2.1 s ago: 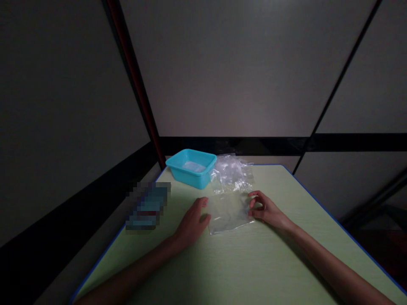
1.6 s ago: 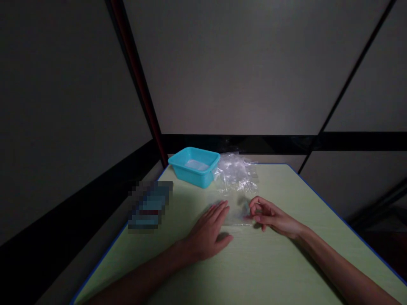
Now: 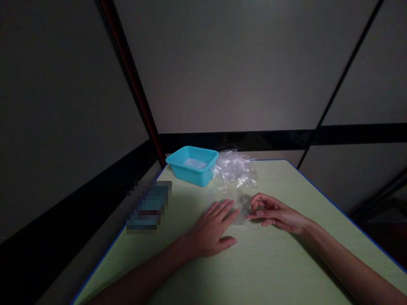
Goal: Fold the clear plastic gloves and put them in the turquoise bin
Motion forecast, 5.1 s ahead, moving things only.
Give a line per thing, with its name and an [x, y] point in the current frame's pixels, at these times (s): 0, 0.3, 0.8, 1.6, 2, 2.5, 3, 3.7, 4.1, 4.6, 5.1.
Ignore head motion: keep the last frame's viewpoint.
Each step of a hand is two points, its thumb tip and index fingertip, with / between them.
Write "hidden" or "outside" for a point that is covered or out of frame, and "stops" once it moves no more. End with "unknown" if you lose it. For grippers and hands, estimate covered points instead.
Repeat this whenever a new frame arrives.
left hand: [234, 243]/[240, 212] [235, 245]/[242, 214] [236, 248]/[245, 219] unknown
right hand: [258, 216]/[255, 206] [244, 215]/[251, 204] [250, 208]/[254, 202] [255, 206]/[246, 202] [255, 206]/[246, 202] [252, 206]/[243, 197] [228, 218]/[230, 198] unknown

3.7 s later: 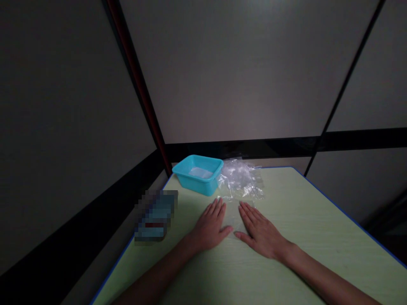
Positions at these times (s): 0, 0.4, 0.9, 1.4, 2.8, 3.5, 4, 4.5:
clear plastic glove: [232, 219] [231, 218] [231, 217] [236, 220] [236, 219] [241, 215] [244, 232] [238, 240]

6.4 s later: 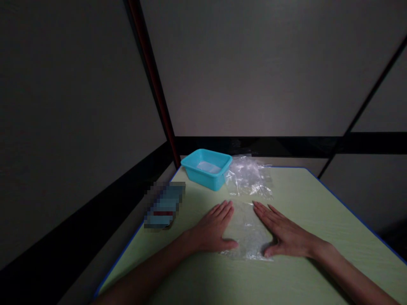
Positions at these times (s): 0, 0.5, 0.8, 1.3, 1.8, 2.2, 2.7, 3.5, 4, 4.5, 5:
left hand: [236, 249]/[234, 209] [235, 245]/[233, 207] [243, 245]/[239, 206] [243, 243]/[242, 210] [230, 238]/[236, 232] [231, 238]/[238, 233] [232, 239]/[238, 234] [232, 240]/[237, 233] [232, 239]/[237, 232] [227, 228]/[232, 225] [227, 229]/[233, 228]

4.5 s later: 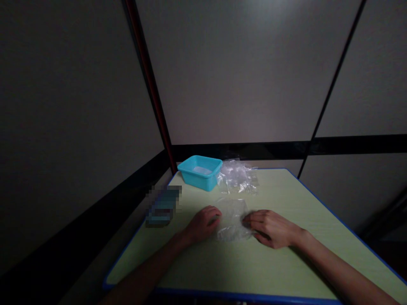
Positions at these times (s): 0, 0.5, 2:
right hand: [256, 235]/[249, 233] [253, 233]/[249, 235] [249, 226]/[240, 222]

